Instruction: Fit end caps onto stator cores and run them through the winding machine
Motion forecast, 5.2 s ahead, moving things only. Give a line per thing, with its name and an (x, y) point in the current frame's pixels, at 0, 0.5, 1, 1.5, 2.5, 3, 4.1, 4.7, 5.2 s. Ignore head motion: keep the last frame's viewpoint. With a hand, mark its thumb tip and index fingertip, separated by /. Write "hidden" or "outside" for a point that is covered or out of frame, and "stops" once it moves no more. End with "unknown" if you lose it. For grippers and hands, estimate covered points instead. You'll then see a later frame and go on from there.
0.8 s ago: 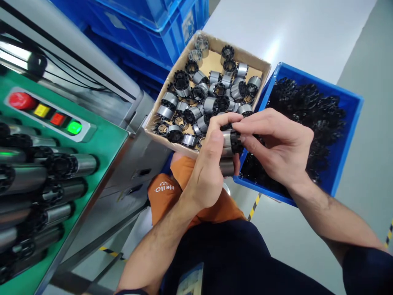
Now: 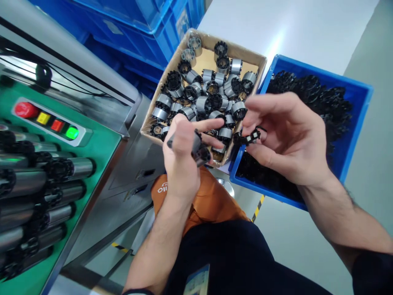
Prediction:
silver stator core: (195, 147) (218, 143) (224, 146) (167, 104) hidden hidden hidden hidden hidden
silver stator core: (203, 156) (219, 166) (222, 171) (209, 173) (184, 177) (235, 147) hidden (203, 146) (215, 145)
black plastic end cap: (250, 137) (238, 142) (234, 148) (166, 99) hidden hidden hidden hidden hidden
black plastic end cap: hidden hidden hidden (271, 120) (279, 118) (249, 141) (229, 145) hidden hidden
black plastic end cap: hidden hidden hidden hidden hidden (261, 129) (239, 147) (249, 143) (238, 138)
left hand: (186, 105)/(207, 133) (213, 118)/(229, 128) (226, 131)/(241, 127) (185, 106)/(172, 92) (175, 149)/(201, 167) (276, 155)/(242, 144) unknown
right hand: (238, 153)/(241, 105) (236, 140)/(236, 130) (235, 141)/(226, 140) (262, 124)/(261, 115) (270, 127)/(265, 120) (249, 143)/(241, 129) (229, 146)/(230, 136) (237, 140)/(246, 132) (227, 160)/(241, 139)

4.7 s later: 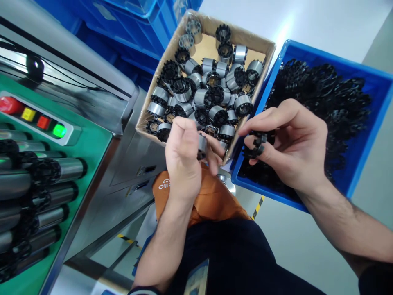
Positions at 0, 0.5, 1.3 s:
silver stator core: (201, 147) (215, 146) (218, 153)
black plastic end cap: (255, 145) (242, 139) (230, 149)
left hand: (195, 112)/(197, 136) (207, 131)/(225, 131) (229, 156)/(237, 141)
right hand: (240, 141)/(252, 132) (229, 165)/(245, 141) (219, 178)/(228, 160)

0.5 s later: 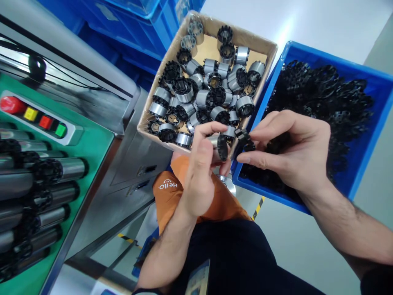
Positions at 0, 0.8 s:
black plastic end cap: (244, 141) (231, 150)
left hand: (210, 133)/(226, 132) (231, 157)/(239, 142)
right hand: (230, 166)/(247, 143) (220, 180)/(230, 162)

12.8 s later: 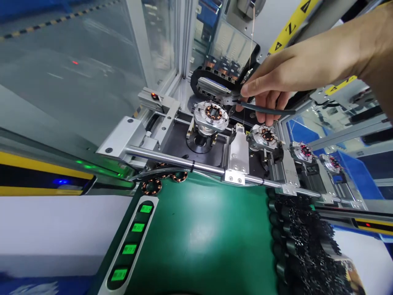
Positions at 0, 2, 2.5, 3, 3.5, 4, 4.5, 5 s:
cutting pliers with pale blue handles: (252, 106) (236, 99) (225, 236) (233, 213) (238, 211) stops
copper-wound stator: (214, 112) (214, 112) (214, 112) (214, 114) (214, 116) (215, 118) (188, 219) (188, 221)
copper-wound stator: (266, 133) (266, 133) (266, 133) (266, 133) (259, 134) (239, 175) (213, 225) (204, 227)
right hand: (232, 92)/(246, 111) (217, 94)/(240, 98) outside/(226, 245) (249, 245)/(246, 221) (260, 157)/(261, 145) unknown

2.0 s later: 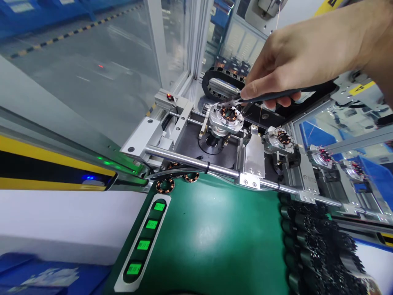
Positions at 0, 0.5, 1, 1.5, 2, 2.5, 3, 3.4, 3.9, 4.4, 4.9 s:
cutting pliers with pale blue handles: (252, 99) (238, 241) (245, 217) (250, 215) stops
copper-wound stator: (229, 114) (229, 114) (229, 115) (229, 117) (230, 119) (200, 217) stops
copper-wound stator: (282, 136) (282, 136) (282, 136) (276, 136) (253, 178) (225, 226) (215, 226) stops
red-wire wound stator: (324, 155) (324, 155) (324, 155) (324, 155) (324, 155) (324, 155) (324, 155) (324, 154) (305, 147) (345, 245) (196, 246)
red-wire wound stator: (356, 168) (356, 168) (356, 168) (356, 168) (356, 168) (356, 168) (356, 168) (347, 164) (376, 164) outside (221, 245)
right hand: (235, 94)/(257, 98) outside/(242, 250) (263, 252)/(259, 226) (277, 160)/(278, 147) unknown

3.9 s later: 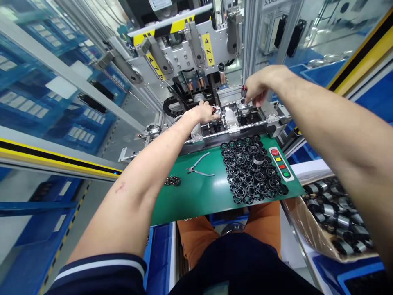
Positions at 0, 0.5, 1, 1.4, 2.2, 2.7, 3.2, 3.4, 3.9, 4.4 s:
red-wire wound stator: (214, 110) (181, 150) (166, 190) stops
red-wire wound stator: (244, 91) (230, 216) (178, 186) stops
stator core with black end caps: hidden hidden hidden hidden (187, 213) (173, 208) (173, 207) (173, 209) (134, 140) (143, 125)
stator core with black end caps: hidden hidden hidden (257, 196) (207, 219) (198, 205) (198, 201) (197, 205) (174, 121) (182, 114)
left hand: (220, 117)/(210, 117) (185, 159)/(183, 161) (167, 193)/(168, 192) (222, 203)/(222, 198) (194, 213)/(186, 202) (179, 216)/(172, 201) (179, 209)/(173, 202) (177, 209)/(173, 204) (138, 147)/(134, 138) (143, 127)/(138, 126)
right hand: (238, 101)/(258, 103) (228, 225)/(231, 227) (176, 202)/(176, 191) (249, 199)/(247, 194) (205, 221)/(201, 210) (195, 212)/(192, 201) (194, 209)/(194, 200) (193, 209)/(193, 202) (172, 130)/(171, 120) (172, 114)/(182, 110)

